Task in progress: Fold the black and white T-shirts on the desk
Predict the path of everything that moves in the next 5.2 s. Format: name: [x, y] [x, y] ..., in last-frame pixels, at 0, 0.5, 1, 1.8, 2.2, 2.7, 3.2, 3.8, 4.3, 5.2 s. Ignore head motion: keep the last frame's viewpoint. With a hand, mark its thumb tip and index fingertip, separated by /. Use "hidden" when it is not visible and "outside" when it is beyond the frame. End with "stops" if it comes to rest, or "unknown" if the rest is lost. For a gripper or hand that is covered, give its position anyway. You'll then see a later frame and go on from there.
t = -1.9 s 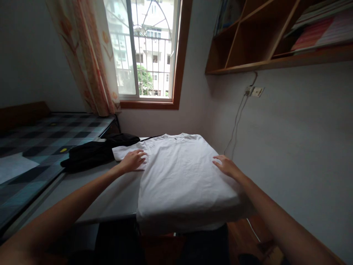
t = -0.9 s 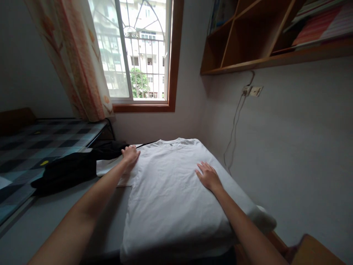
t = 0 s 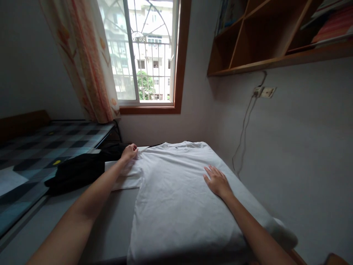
black T-shirt with pink lettering: [83, 169] [83, 168] [102, 71] [164, 177] [164, 178] [165, 177] [164, 177] [167, 183] [173, 179] [190, 155]
white T-shirt: [179, 197] [183, 241] stops
left hand: [137, 151]/[135, 149] [112, 152]/[105, 149] [120, 66]/[96, 59] [125, 170]/[137, 164] [127, 175]/[133, 170] [118, 166]/[120, 165] [121, 168]/[119, 166] [146, 155]/[147, 154] [153, 171]/[149, 160] [145, 169]/[149, 165]
right hand: [205, 176]/[205, 168] [205, 175]/[205, 168] [205, 176]/[206, 169] [210, 177]/[206, 171] [210, 176]/[208, 163] [210, 176]/[208, 164] [209, 175]/[206, 168] [210, 176]/[206, 169] [209, 176]/[206, 166] [217, 100]/[214, 97]

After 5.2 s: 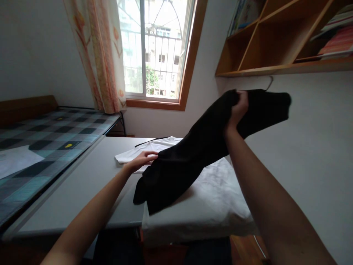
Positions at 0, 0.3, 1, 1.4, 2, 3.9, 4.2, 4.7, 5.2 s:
black T-shirt with pink lettering: [201, 144] [171, 176] [169, 175] [168, 175] [169, 178] [163, 163] [157, 177] [162, 176] [159, 173]
left hand: [158, 155]/[159, 153] [156, 156]/[157, 155] [136, 149]/[135, 147] [137, 149]/[140, 147] [168, 144]/[166, 148] unknown
right hand: [228, 99]/[225, 96] [179, 145]/[176, 142] [189, 157]/[190, 160] [192, 156]/[191, 162] [157, 156]/[157, 161] [198, 136]/[198, 136] [166, 173]/[163, 173] [185, 153]/[180, 146] [186, 156]/[177, 150]

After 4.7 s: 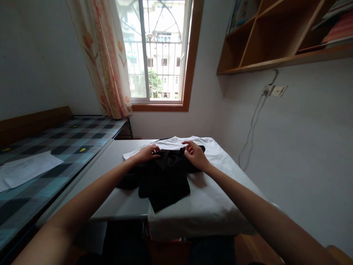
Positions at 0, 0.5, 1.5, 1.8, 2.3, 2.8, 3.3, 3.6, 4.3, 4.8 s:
black T-shirt with pink lettering: [165, 174] [162, 171] [162, 167] [162, 173] [162, 167] [163, 166] [165, 163] [167, 161] [170, 165] [168, 174]
left hand: [161, 156]/[160, 154] [150, 147]/[151, 148] [143, 144]/[148, 139] [145, 153]/[157, 152] [150, 147]/[145, 147] [147, 141]/[148, 134] [141, 136]/[140, 139] [140, 130]/[138, 136] [135, 143]/[136, 145] [147, 174]/[149, 169]
right hand: [186, 151]/[181, 144] [189, 154]/[179, 149] [194, 144]/[185, 141] [190, 154]/[183, 154] [194, 139]/[195, 139] [194, 141]/[191, 138] [201, 139]/[204, 143] [205, 132]/[212, 137] [217, 144]/[216, 146] [195, 172]/[193, 157]

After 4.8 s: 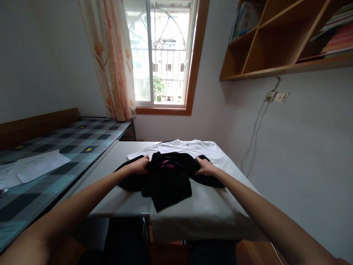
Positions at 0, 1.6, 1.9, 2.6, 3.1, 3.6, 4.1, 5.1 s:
black T-shirt with pink lettering: [170, 175] [199, 190] [199, 184] [202, 185] [201, 184] [202, 183] [200, 182] [195, 176]
left hand: [150, 174]/[152, 169] [157, 153]/[150, 154] [156, 139]/[151, 143] [166, 148]/[164, 149] [175, 146]/[172, 148] [179, 145]/[178, 145] [179, 142]/[177, 144] [176, 137]/[174, 138]

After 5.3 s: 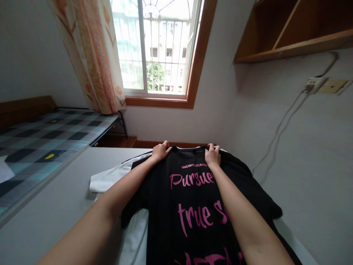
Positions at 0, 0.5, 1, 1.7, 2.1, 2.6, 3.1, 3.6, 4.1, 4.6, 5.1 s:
black T-shirt with pink lettering: [199, 208] [199, 208] [198, 212] [200, 214] [198, 212] [200, 205] [200, 206] [203, 212] [202, 214] [202, 212] [203, 210]
left hand: [172, 148]/[168, 147] [155, 158]/[151, 156] [130, 159]/[129, 162] [116, 169]/[110, 170] [112, 169]/[106, 173] [105, 171]/[107, 173] [109, 185]/[95, 164] [116, 172]/[116, 157] [164, 177]/[165, 164] stops
right hand: [206, 149]/[207, 147] [206, 150]/[205, 150] [193, 153]/[196, 154] [187, 154]/[188, 147] [171, 148]/[172, 146] [169, 147]/[169, 146] [167, 148]/[168, 147] [169, 154]/[169, 149] [216, 154]/[214, 152] [223, 152]/[222, 150] [236, 164]/[236, 163]

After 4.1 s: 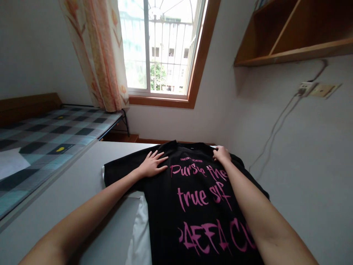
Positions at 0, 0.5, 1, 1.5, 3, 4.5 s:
black T-shirt with pink lettering: [201, 200] [201, 199] [202, 198] [203, 197] [211, 229] [225, 258]
left hand: [168, 167]/[169, 157] [168, 167]/[168, 157] [168, 167]/[168, 158] [168, 167]/[168, 157] outside/[160, 261] outside
right hand: [214, 150]/[213, 148] [221, 148]/[221, 146] [233, 159]/[232, 158] [223, 145]/[222, 142] [267, 213]/[268, 220] outside

